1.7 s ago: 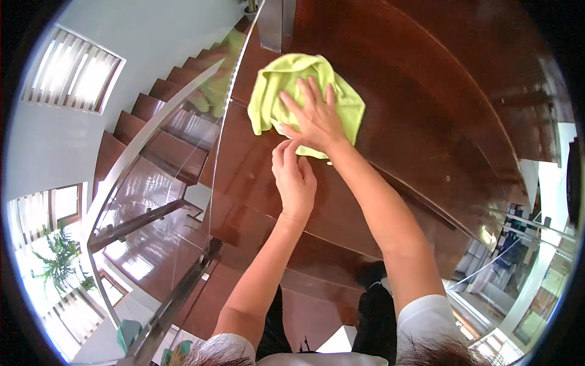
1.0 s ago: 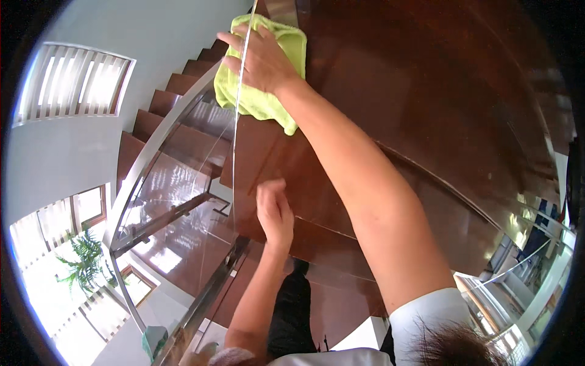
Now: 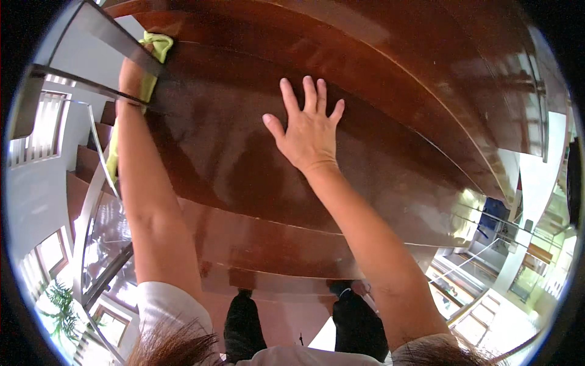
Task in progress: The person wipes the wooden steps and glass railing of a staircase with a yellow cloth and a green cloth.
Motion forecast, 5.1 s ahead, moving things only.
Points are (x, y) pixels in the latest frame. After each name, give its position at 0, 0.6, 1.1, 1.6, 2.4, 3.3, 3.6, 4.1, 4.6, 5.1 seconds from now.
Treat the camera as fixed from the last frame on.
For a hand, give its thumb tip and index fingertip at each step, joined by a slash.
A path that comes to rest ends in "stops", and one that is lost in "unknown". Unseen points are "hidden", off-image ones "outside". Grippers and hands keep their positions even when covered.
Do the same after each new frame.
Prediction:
yellow cloth: (149, 69) (153, 148) (253, 184) (229, 165) (228, 148) (430, 205) (455, 220) (447, 237) (313, 197) (315, 183)
left hand: (147, 46)/(150, 51) (177, 135)/(160, 130) (320, 243)/(324, 226) (190, 169)/(178, 146) (198, 151)/(185, 126) (430, 218)/(425, 197) (456, 234)/(459, 214) (430, 256)/(443, 244) (246, 215)/(238, 189) (282, 192)/(277, 171)
right hand: (266, 116)/(285, 81) (273, 107)/(292, 74) (217, 150)/(212, 127) (177, 109)/(170, 99) (196, 68)/(191, 53) (432, 181)/(437, 163) (465, 200)/(473, 191) (453, 224)/(463, 220) (275, 189)/(318, 169) (304, 193)/(328, 165)

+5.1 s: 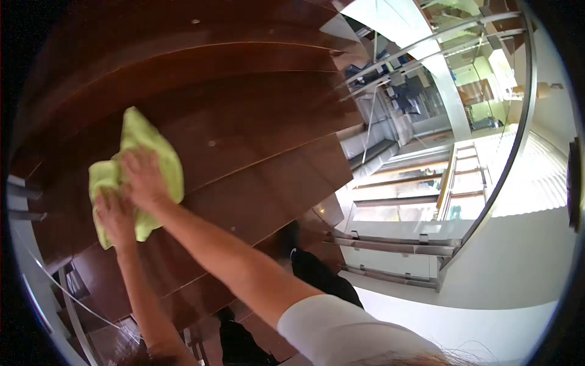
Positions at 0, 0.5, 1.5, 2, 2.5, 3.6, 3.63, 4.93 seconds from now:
yellow cloth: (137, 176) (285, 130) (312, 117) (329, 121) (324, 133) (338, 126) (331, 126) (305, 110)
left hand: (127, 200)/(114, 188) (280, 131)/(272, 111) (312, 103)/(314, 90) (313, 125)/(320, 114) (271, 90)/(270, 78) stops
right hand: (127, 186)/(129, 157) (291, 106)/(318, 103) (327, 80)/(345, 90) (346, 109)/(357, 108) (351, 104)/(351, 97) (352, 110)/(363, 113) (346, 110)/(358, 113) (343, 68)/(337, 67)

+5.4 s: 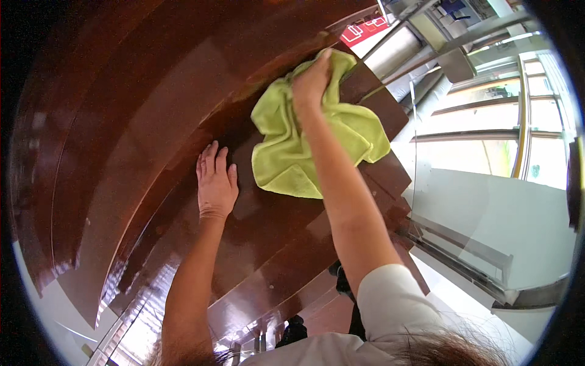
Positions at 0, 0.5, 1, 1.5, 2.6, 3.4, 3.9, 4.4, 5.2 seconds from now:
yellow cloth: (311, 133) (325, 160) (328, 151) (362, 140) (158, 293) (263, 208) (372, 96) (230, 248) (172, 301)
left hand: (236, 163)/(227, 144) (237, 162)/(229, 144) (238, 159)/(230, 140) (241, 156)/(233, 137) (213, 342)/(210, 341) (281, 224)/(265, 212) (371, 194)/(365, 177) (265, 285)/(264, 277) (163, 307)/(172, 305)
right hand: (314, 64)/(331, 50) (332, 98)/(369, 81) (335, 87)/(371, 74) (390, 97)/(409, 90) (144, 313)/(131, 299) (259, 173)/(256, 150) (378, 96)/(396, 89) (225, 239)/(218, 228) (183, 272)/(169, 264)

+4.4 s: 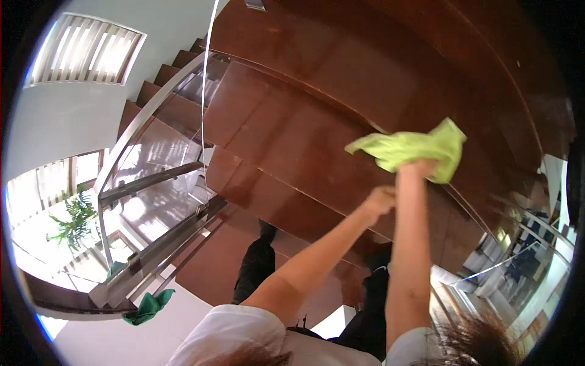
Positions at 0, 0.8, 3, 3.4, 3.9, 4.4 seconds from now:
yellow cloth: (413, 151) (315, 72) (486, 213) (454, 326) (395, 292) (387, 365)
left hand: (400, 203)/(402, 198) (301, 56)/(291, 70) (472, 231)/(481, 224) (458, 325)/(468, 313) (391, 345)/(419, 339) (368, 354)/(382, 341)
right hand: (441, 151)/(431, 136) (430, 112)/(446, 98) (437, 310)/(445, 305) (425, 337)/(432, 333) (357, 290)/(351, 282) outside

